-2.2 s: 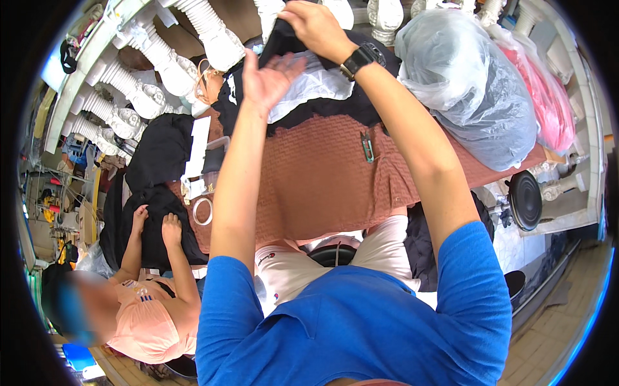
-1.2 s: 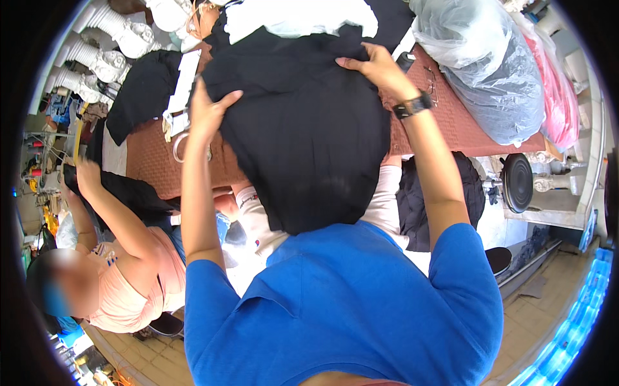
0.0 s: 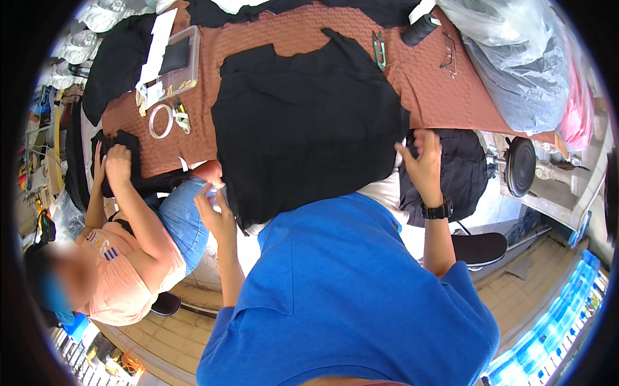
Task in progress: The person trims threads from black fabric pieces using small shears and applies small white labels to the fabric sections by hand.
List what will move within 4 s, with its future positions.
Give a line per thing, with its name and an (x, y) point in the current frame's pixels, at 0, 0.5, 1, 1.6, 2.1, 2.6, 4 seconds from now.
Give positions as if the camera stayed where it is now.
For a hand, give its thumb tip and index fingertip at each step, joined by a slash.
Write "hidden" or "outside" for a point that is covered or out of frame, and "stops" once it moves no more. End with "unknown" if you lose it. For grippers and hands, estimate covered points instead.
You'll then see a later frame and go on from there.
black fabric garment panel: (305, 130) (305, 115) (290, 135) (230, 229) (303, 136) (308, 89) (303, 113)
left hand: (218, 187)/(212, 183) (246, 43)/(241, 42) (304, 65)/(288, 57) (69, 284)/(61, 257) (105, 88)/(108, 87) (224, 120)/(209, 114) (228, 53)/(221, 40)
right hand: (402, 139)/(412, 136) (350, 31)/(356, 25) (290, 60)/(287, 38) (404, 183)/(400, 157) (467, 67)/(448, 45) (394, 104)/(401, 102) (376, 46)/(386, 43)

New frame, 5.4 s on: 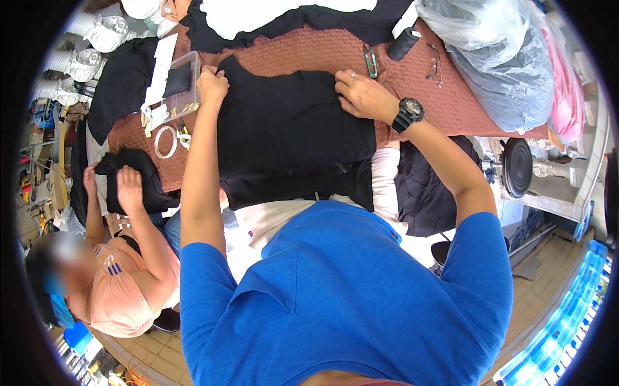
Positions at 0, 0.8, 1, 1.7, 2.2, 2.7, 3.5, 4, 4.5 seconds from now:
black fabric garment panel: (293, 133) (293, 128) (297, 121) (287, 122) (294, 119) (294, 119) (294, 119) (294, 119) (289, 116)
left hand: (221, 70)/(215, 72) (218, 67)/(212, 68) (219, 62)/(212, 60) (223, 181)/(224, 180) (209, 190)/(207, 192) (248, 81)/(232, 68) (263, 62)/(271, 47) (250, 64)/(249, 52) (220, 67)/(214, 63)
right hand: (342, 96)/(341, 90) (351, 46)/(352, 42) (349, 32)/(347, 28) (372, 157)/(372, 155) (396, 152)/(403, 148) (311, 75)/(318, 54) (320, 69)/(320, 52) stops

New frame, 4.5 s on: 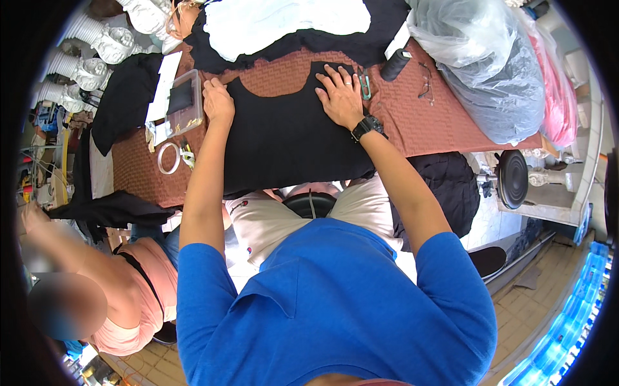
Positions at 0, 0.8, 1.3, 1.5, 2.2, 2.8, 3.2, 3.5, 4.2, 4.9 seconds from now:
black fabric garment panel: (287, 137) (295, 151) stops
white notched cardboard template: (398, 41) (392, 49) (407, 9) (376, 12) (305, 107) stops
right hand: (319, 91)/(319, 75) (390, 28)/(404, 20) outside outside (328, 77)/(325, 67) (315, 82)/(321, 66) (313, 83)/(320, 65) (313, 83)/(317, 66) stops

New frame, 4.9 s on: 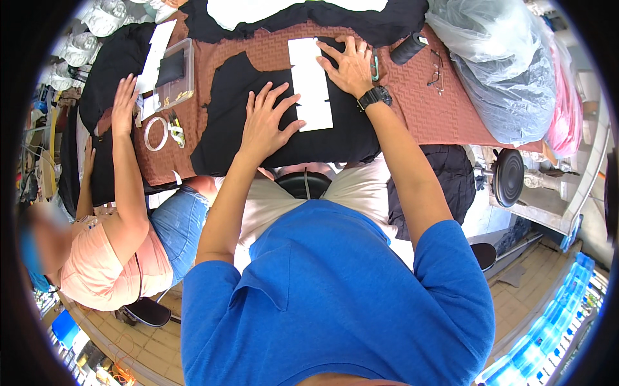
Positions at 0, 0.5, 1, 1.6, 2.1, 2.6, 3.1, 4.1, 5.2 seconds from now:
black fabric garment panel: (293, 137) (293, 137) (278, 118) stops
left hand: (302, 123)/(298, 96) (291, 98)/(285, 75) (229, 65)/(222, 58) (232, 61)/(217, 61) (268, 79)/(241, 57) unknown

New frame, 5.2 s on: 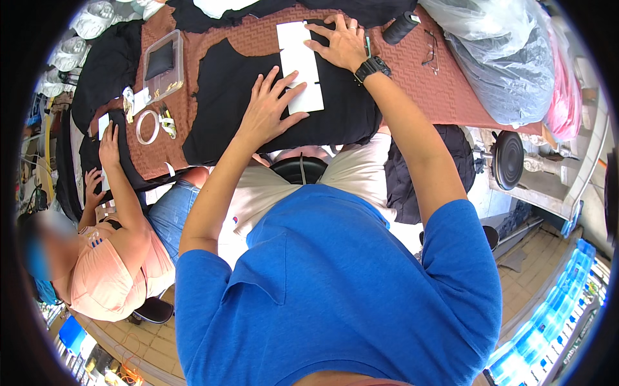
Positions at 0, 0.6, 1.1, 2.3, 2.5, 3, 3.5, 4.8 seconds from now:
small white label: hidden hidden hidden hidden hidden (163, 73) (313, 74) (319, 82)
left hand: (303, 114)/(305, 84) (313, 104)/(311, 79) (312, 104)/(311, 81) (320, 96)/(323, 75) (321, 97)/(323, 78) (320, 98)/(321, 77) (316, 104)/(313, 78) unknown
right hand: (307, 44)/(309, 26) (307, 44)/(309, 26) (338, 37)/(341, 16) (178, 74)/(178, 75) (179, 74)/(178, 75) (171, 72)/(166, 70) (317, 72)/(315, 69) (326, 80)/(325, 74)

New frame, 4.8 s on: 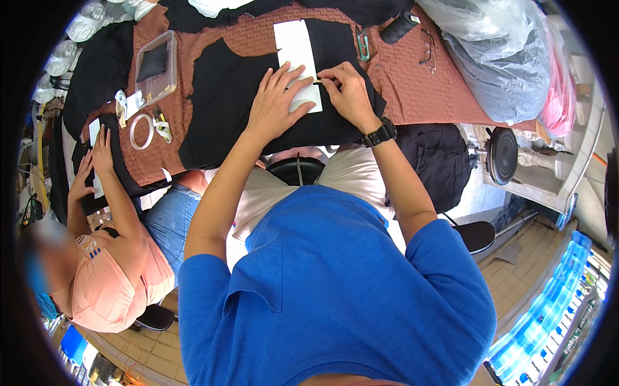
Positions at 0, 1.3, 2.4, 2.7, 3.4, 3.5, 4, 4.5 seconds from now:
right hand: (324, 79)/(323, 74) (360, 49)/(371, 47) (393, 19)/(395, 19) (329, 76)/(331, 72) (322, 76)/(324, 71) (322, 76)/(324, 71) (318, 80)/(320, 75) (318, 79)/(319, 76)

